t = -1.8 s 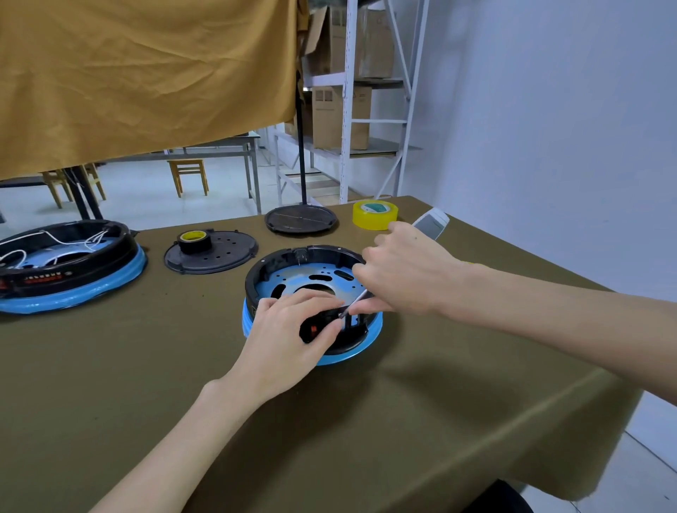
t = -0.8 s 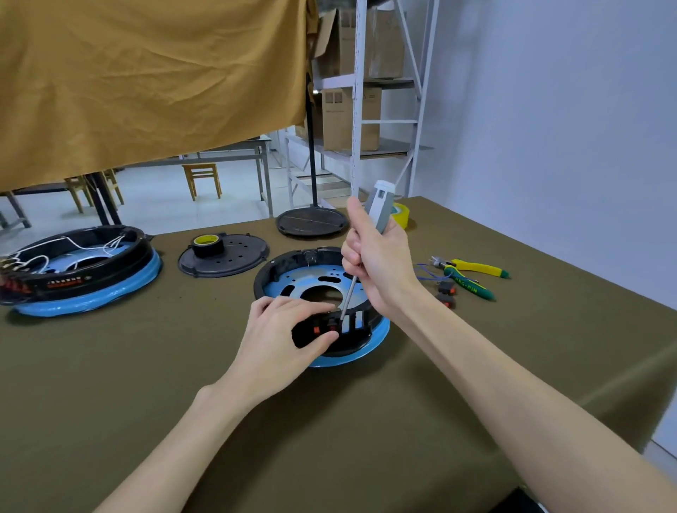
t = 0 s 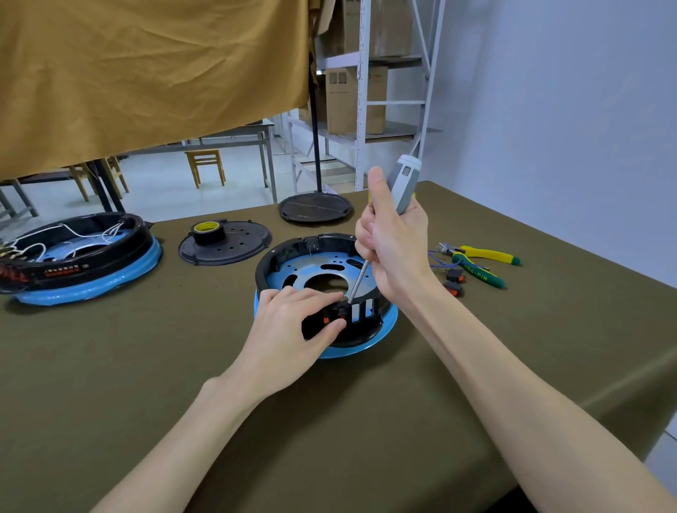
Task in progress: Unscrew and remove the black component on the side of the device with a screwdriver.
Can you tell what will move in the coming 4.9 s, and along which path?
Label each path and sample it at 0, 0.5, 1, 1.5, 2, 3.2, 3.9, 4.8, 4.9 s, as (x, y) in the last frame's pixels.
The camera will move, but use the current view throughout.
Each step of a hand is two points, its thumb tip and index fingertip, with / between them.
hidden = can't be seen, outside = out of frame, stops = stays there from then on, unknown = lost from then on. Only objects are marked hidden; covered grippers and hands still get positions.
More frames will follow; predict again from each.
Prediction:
gray and white screwdriver: (385, 222) (359, 228) (391, 232) (406, 229) (423, 236) (423, 249) (410, 252) (416, 261) (413, 256)
left hand: (341, 318)/(344, 291) (338, 316)/(347, 293) (344, 310)/(359, 297) (341, 317)/(356, 296) (340, 319)/(355, 295) (336, 314)/(342, 276) (337, 318)/(357, 292) stops
right hand: (369, 174)/(381, 209) (329, 183)/(343, 222) (378, 185)/(380, 222) (401, 177)/(397, 216) (425, 183)/(415, 223) (432, 202)/(418, 234) (404, 216)/(408, 232) (419, 219)/(416, 237) (410, 213)/(407, 232)

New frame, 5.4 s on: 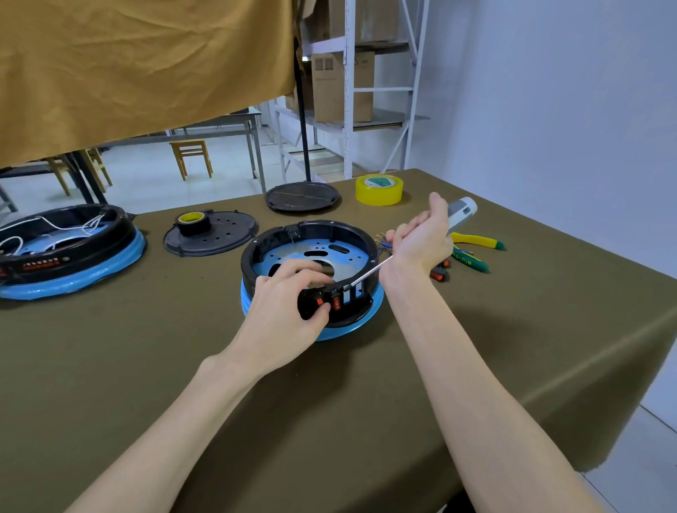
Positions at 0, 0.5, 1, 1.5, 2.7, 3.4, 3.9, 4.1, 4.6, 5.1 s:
gray and white screwdriver: (415, 240) (399, 242) (391, 238) (407, 249) (428, 273) (400, 255) (400, 254) (408, 262) (430, 288) (458, 299)
left hand: (323, 302)/(331, 280) (325, 300)/(336, 276) (325, 301)/(338, 274) (366, 309)/(358, 290) (337, 302)/(341, 272) (335, 305)/(340, 280) (336, 304)/(340, 278) (333, 305)/(339, 279) (327, 308)/(337, 280) (323, 312)/(338, 278)
right hand: (421, 198)/(418, 217) (398, 201)/(400, 221) (383, 196)/(386, 218) (430, 209)/(420, 231) (366, 282)/(408, 290) (347, 279)/(385, 263) (348, 278)/(383, 265) (350, 281)/(390, 269) (380, 284)/(414, 290) (348, 303)/(371, 306)

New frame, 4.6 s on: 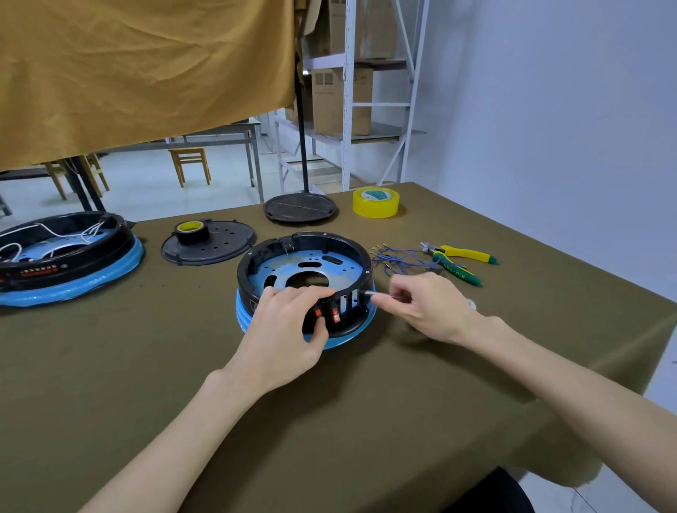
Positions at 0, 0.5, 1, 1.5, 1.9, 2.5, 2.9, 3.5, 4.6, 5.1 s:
round black and blue appliance base: (306, 289) (306, 288) (310, 286) (311, 288) (311, 290) (308, 290) (318, 290) (322, 290) (316, 286) (316, 286)
gray and white screwdriver: (423, 301) (451, 313) (451, 313) (451, 313) (458, 324) (416, 323) (410, 317) (435, 300) (398, 268) (428, 277)
small black switch with red button: (335, 314) (336, 313) (350, 308) (444, 280) (450, 286) stops
left hand: (323, 320)/(333, 292) (319, 324)/(334, 290) (322, 323)/(340, 292) (323, 321)/(335, 292) (320, 320)/(321, 288) (310, 314)/(316, 296) (326, 312)/(331, 297) (331, 315)/(334, 299) (339, 323)/(343, 295) (336, 316)/(339, 292)
right hand: (375, 297)/(408, 303) (344, 316)/(366, 319) (348, 312)/(366, 317) (447, 278)/(450, 273) (399, 318)/(415, 317) (361, 308)/(367, 311) (371, 304)/(380, 310) (377, 301)/(412, 314) (371, 263)/(375, 259) (380, 252)/(402, 275)

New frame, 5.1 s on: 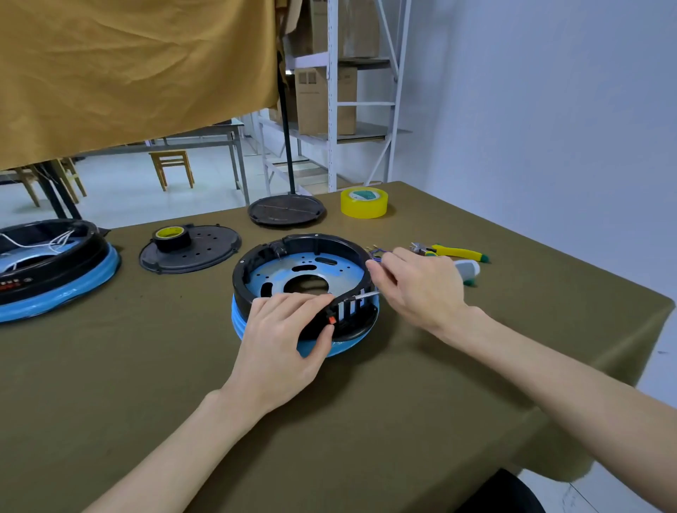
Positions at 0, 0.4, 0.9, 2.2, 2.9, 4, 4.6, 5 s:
round black and blue appliance base: (306, 294) (307, 295) (310, 294) (315, 284) (304, 296) (295, 318) (289, 310) (296, 307)
gray and white screwdriver: (423, 281) (420, 304) (420, 305) (427, 322) (440, 303) stops
black plastic socket piece: (277, 249) (277, 249) (277, 249) (277, 249) (277, 249) hidden (280, 326) (304, 322)
left hand: (328, 325)/(330, 299) (328, 306)/(327, 303) (319, 310)/(332, 292) (332, 325)/(333, 287) (324, 324)/(323, 304) (239, 305)/(242, 324) (279, 333)/(283, 311) (291, 340)/(295, 319)
right hand: (372, 256)/(395, 280) (367, 280)/(399, 306) (370, 281)/(395, 305) (372, 307)/(403, 331) (368, 256)/(375, 267) (349, 269)/(333, 254) (285, 333)/(280, 320) (310, 323)/(297, 307)

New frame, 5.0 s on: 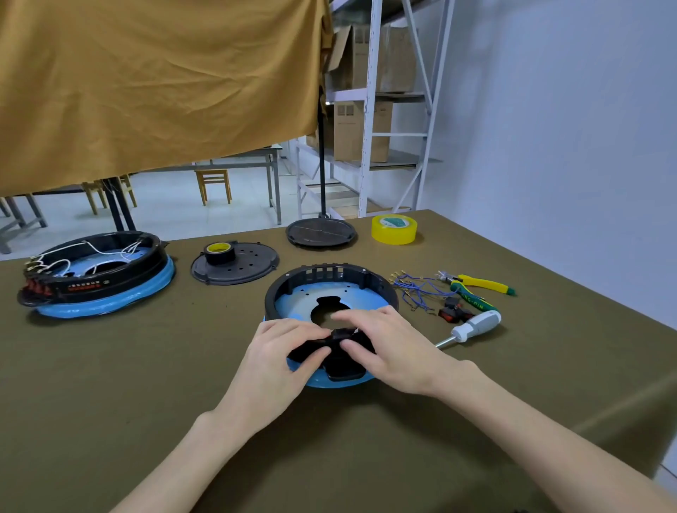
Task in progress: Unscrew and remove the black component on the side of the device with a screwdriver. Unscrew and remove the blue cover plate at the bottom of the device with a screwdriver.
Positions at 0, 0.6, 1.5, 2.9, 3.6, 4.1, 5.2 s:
round black and blue appliance base: (331, 323) (332, 323) (333, 325) (342, 286) (329, 308) (323, 333) (377, 275)
gray and white screwdriver: (462, 332) (462, 332) (462, 332) (446, 303) (416, 315) (407, 307) (434, 341)
black plastic socket piece: (341, 336) (340, 337) (402, 277) hidden hidden hidden hidden
left hand: (326, 352)/(330, 334) (328, 352)/(332, 329) (327, 350)/(333, 340) (305, 271)/(318, 276) (266, 302)/(287, 301) (241, 358)/(270, 331) (349, 240)/(340, 222)
right hand: (343, 338)/(332, 323) (347, 332)/(332, 319) (407, 277)/(401, 268) (430, 286)/(426, 297) (392, 306)/(395, 311) (399, 312)/(384, 308) (422, 340)/(412, 343)

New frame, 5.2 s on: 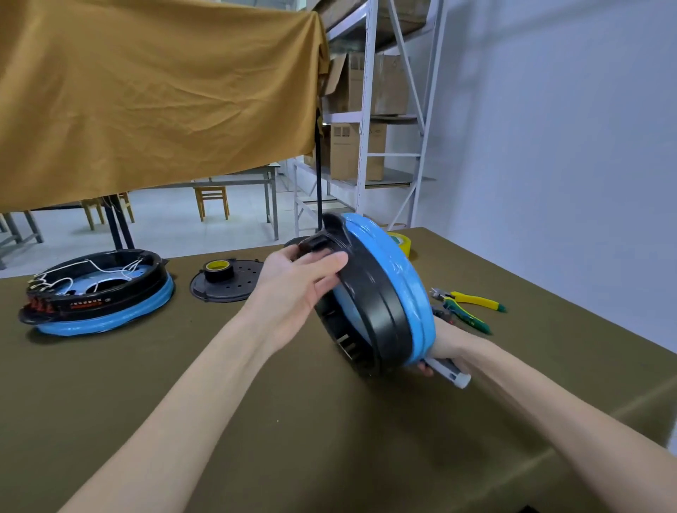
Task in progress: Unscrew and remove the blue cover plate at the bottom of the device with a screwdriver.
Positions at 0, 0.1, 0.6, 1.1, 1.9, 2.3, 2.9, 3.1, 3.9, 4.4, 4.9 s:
round black and blue appliance base: (370, 294) (365, 288) (367, 278) (382, 323) (363, 352) (360, 352) (362, 351) stops
gray and white screwdriver: (426, 358) (436, 337) (446, 289) (400, 280) (342, 265) (332, 267) (305, 271) (306, 270) (296, 270) stops
left hand: (344, 261)/(336, 244) (349, 247)/(342, 239) (379, 257)/(355, 242) (310, 301)/(327, 298) (279, 316)/(279, 292) (284, 324)/(307, 318) stops
right hand: (415, 357)/(405, 359) (405, 316)/(405, 325) (402, 274)/(406, 284) (364, 284)/(380, 270) (349, 263)/(366, 249) (315, 228)/(322, 244) (312, 211)/(300, 255) (314, 210)/(302, 255) (289, 217)/(284, 242) (274, 237)/(305, 239) (272, 249)/(311, 247)

